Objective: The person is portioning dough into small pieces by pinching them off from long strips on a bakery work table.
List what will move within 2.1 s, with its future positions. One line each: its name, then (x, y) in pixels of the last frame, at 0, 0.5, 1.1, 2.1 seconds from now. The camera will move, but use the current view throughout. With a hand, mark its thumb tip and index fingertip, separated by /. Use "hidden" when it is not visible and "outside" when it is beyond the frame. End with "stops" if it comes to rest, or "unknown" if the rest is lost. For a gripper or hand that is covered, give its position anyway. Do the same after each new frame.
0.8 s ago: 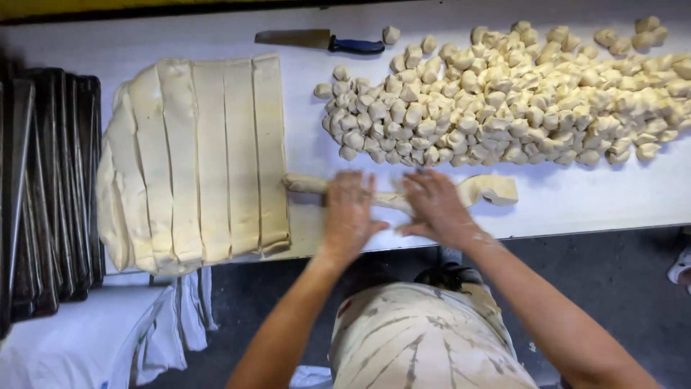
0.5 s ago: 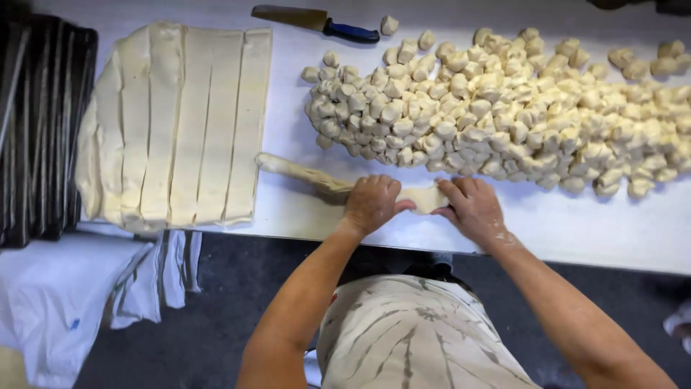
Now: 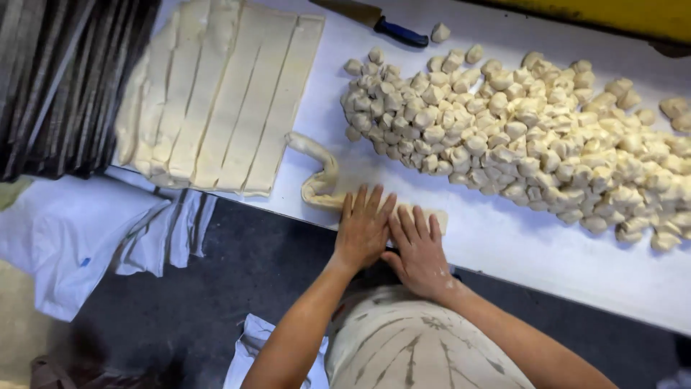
long rolled dough rope: (341, 202) (325, 201) (307, 196) (342, 208)
left hand: (392, 223)/(397, 197) (378, 214)/(374, 192) (353, 212)/(341, 197) (428, 227)/(425, 212)
right hand: (381, 254)/(391, 214) (395, 222)/(407, 197) (374, 190)/(385, 169) (444, 226)/(445, 209)

